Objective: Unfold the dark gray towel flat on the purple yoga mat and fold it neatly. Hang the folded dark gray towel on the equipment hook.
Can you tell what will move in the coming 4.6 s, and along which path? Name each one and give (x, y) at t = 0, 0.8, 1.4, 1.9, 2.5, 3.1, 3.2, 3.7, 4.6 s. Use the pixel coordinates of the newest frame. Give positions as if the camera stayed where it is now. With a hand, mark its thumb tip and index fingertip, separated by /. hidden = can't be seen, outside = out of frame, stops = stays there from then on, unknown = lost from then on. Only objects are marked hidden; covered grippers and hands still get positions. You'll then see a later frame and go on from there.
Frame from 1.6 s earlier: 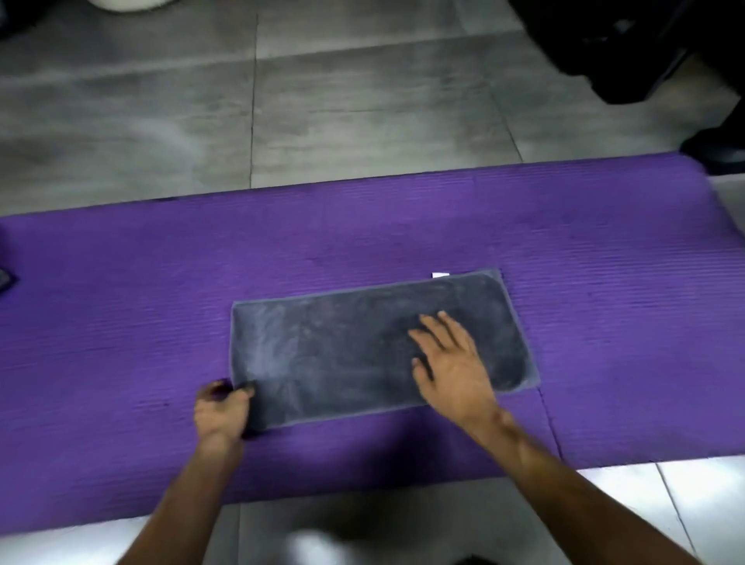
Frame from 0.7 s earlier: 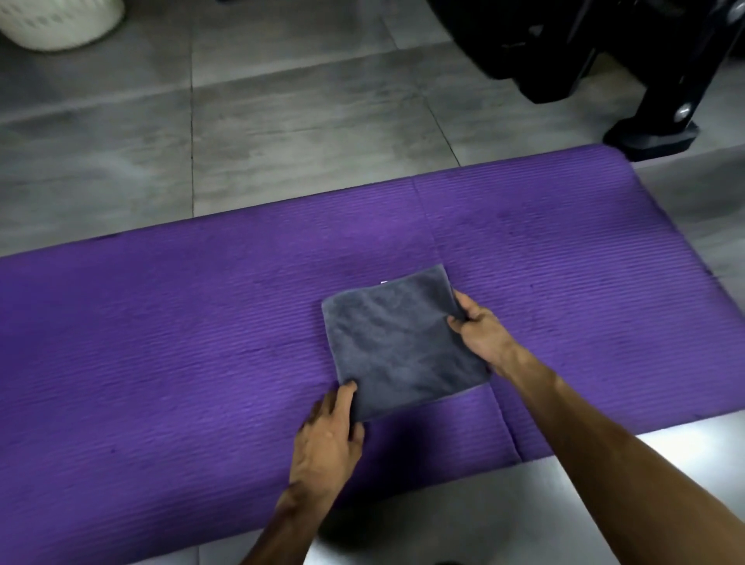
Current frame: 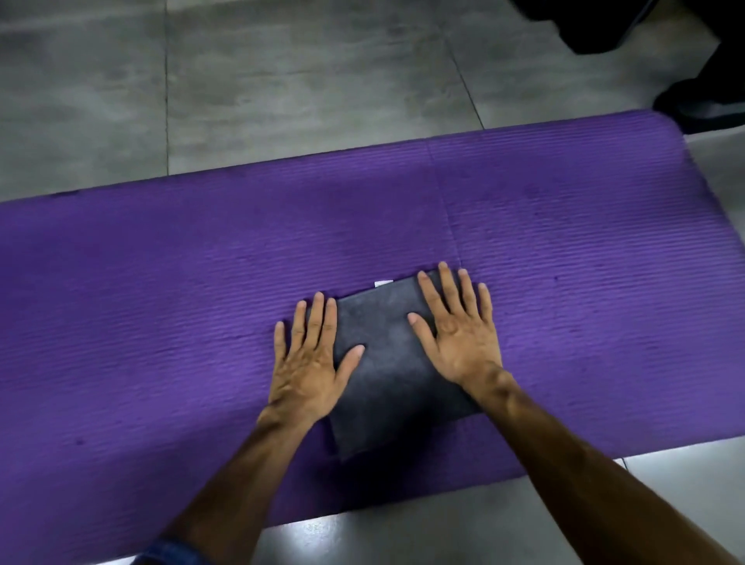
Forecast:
dark gray towel with white logo: (396, 361) (396, 359) (409, 455) (352, 393) (347, 382) hidden hidden hidden hidden
left hand: (355, 350)/(325, 305) (350, 465)/(368, 442) (307, 443)/(318, 408) (312, 404)/(311, 362) (213, 358)/(187, 316) unknown
right hand: (415, 319)/(425, 278) (453, 432)/(448, 375) (522, 406)/(501, 378) (403, 368)/(398, 337) (307, 327)/(307, 305) unknown

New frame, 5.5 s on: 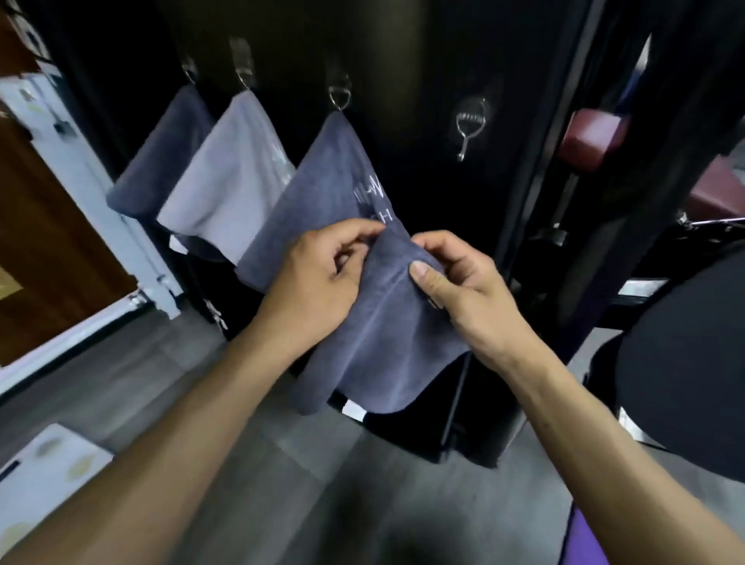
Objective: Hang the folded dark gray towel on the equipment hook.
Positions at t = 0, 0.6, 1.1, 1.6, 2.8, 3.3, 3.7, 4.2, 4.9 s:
dark gray towel with white logo: (384, 326) (428, 310) (439, 276) (453, 285) (434, 290) stops
left hand: (371, 256)/(394, 237) (421, 215)/(430, 211) (431, 145)/(434, 160) (456, 180)/(455, 168) outside unknown
right hand: (413, 269)/(407, 256) (457, 217)/(455, 206) (482, 159)/(460, 128) (476, 193)/(471, 180) outside unknown

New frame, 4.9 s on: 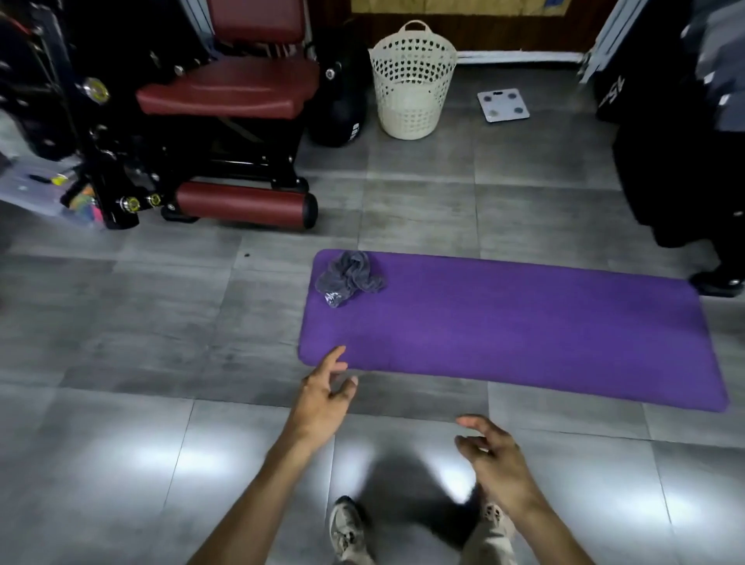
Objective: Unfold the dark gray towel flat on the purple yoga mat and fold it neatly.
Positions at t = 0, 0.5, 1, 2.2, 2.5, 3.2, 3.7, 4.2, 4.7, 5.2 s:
dark gray towel with white logo: (347, 276) (347, 276) (347, 276) (385, 219) (406, 218) (566, 292) (666, 260) (671, 208) (732, 159) outside
left hand: (353, 381)/(343, 347) (319, 293)/(310, 288) (315, 262)/(314, 260) (370, 169)/(360, 176) (380, 195)/(381, 180) (453, 242)/(463, 225) (466, 241)/(486, 236) (571, 49)/(570, 89) (692, 150)/(669, 133) (705, 193)/(685, 169)
right hand: (456, 443)/(453, 423) (388, 342)/(379, 328) (349, 275)/(345, 270) (385, 162)/(395, 164) (405, 159)/(429, 160) outside outside outside outside outside

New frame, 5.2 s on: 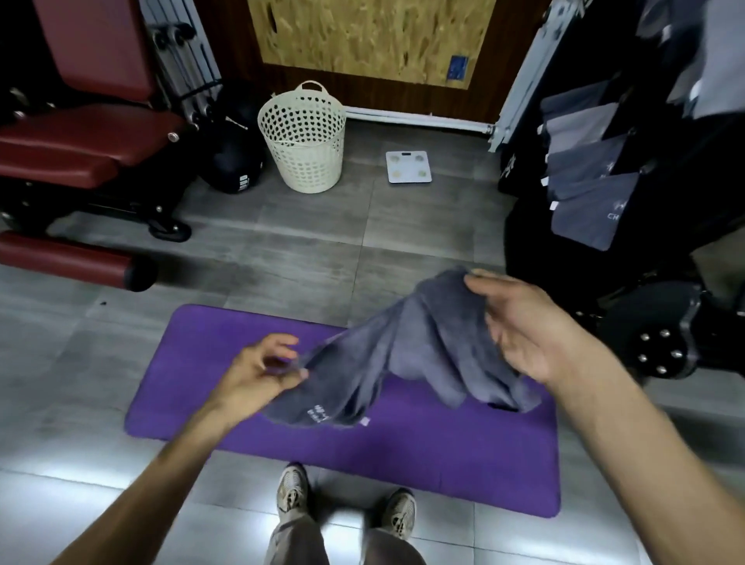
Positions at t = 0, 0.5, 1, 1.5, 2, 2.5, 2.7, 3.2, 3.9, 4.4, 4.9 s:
dark gray towel with white logo: (407, 347) (384, 349) (345, 348) (310, 444) (378, 413) (398, 348) (401, 300) (374, 358) (346, 382) (330, 394) (325, 349)
left hand: (306, 383)/(297, 351) (368, 353)/(373, 354) (329, 282)/(349, 278) (321, 395)/(327, 354) (350, 435)/(372, 360) (367, 447)/(364, 382) (397, 465)/(374, 379) (370, 328)/(377, 340) (301, 338)/(304, 323) (301, 331)/(282, 342) (219, 320)/(221, 316)
right hand: (458, 279)/(441, 281) (442, 281)/(427, 261) (312, 396)/(312, 389) (329, 380)/(313, 370) (380, 384)/(370, 382) (446, 259)/(436, 260) (472, 199)/(463, 194) (448, 319)/(462, 292) (377, 370)/(383, 376) (374, 378)/(397, 374) (447, 414)/(434, 389)

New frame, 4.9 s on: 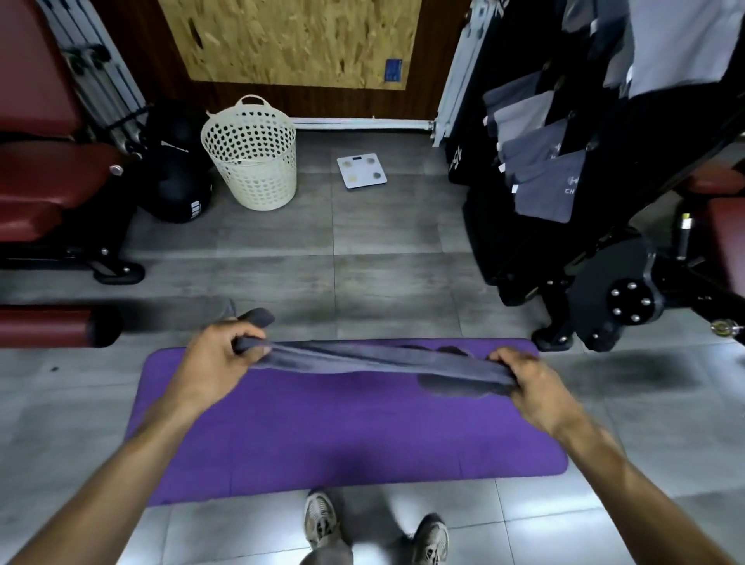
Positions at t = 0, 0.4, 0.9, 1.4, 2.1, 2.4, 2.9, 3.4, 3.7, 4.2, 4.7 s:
dark gray towel with white logo: (378, 361) (415, 436) (390, 428) (364, 350) (379, 408) (374, 413) (381, 407) (381, 405) (377, 407) (378, 406) (380, 412)
left hand: (261, 355)/(265, 350) (290, 454)/(250, 453) (285, 393)/(278, 390) (302, 371)/(301, 372) (315, 459)/(316, 452) (344, 445)/(344, 436) (403, 447)/(404, 418) (404, 452)/(409, 419) (401, 449)/(408, 419) (397, 447)/(406, 418) (356, 462)/(364, 449)
right hand: (507, 397)/(488, 376) (560, 419)/(550, 413) (492, 362)/(486, 359) (460, 365)/(456, 357) (458, 447)/(454, 439) (468, 431)/(474, 425) (480, 440)/(481, 439) (469, 383)/(471, 379) (470, 381)/(469, 375) (476, 406)/(481, 395) (476, 449)/(479, 451)

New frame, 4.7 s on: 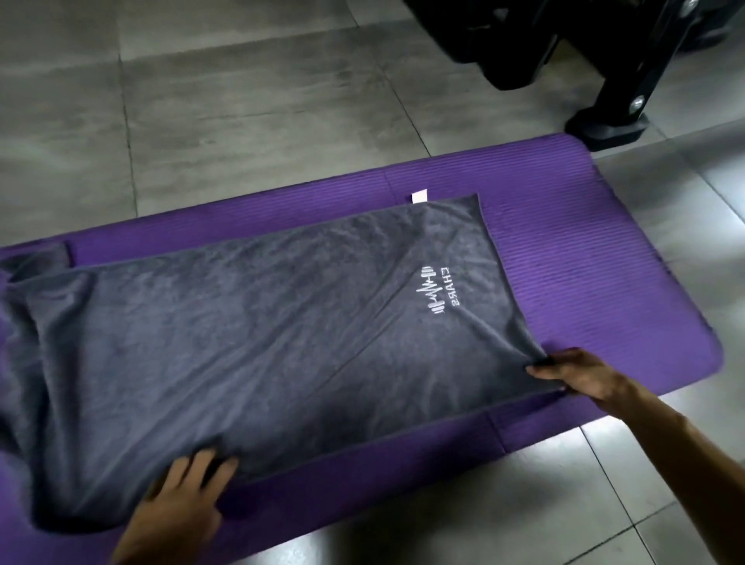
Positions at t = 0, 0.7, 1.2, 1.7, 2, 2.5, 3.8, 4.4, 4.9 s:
dark gray towel with white logo: (256, 350) (315, 354) (218, 346) (146, 432) (141, 437) (130, 441) (241, 375) (237, 400) (248, 384)
left hand: (203, 507)/(232, 460) (75, 431)/(48, 427) outside outside outside outside (301, 491)/(295, 479) (327, 514)/(326, 483) (206, 564)/(201, 526)
right hand: (525, 373)/(530, 375) (393, 404)/(396, 389) (134, 428)/(133, 428) outside outside outside (541, 379)/(550, 383) (553, 386)/(575, 376) (211, 483)/(186, 460)

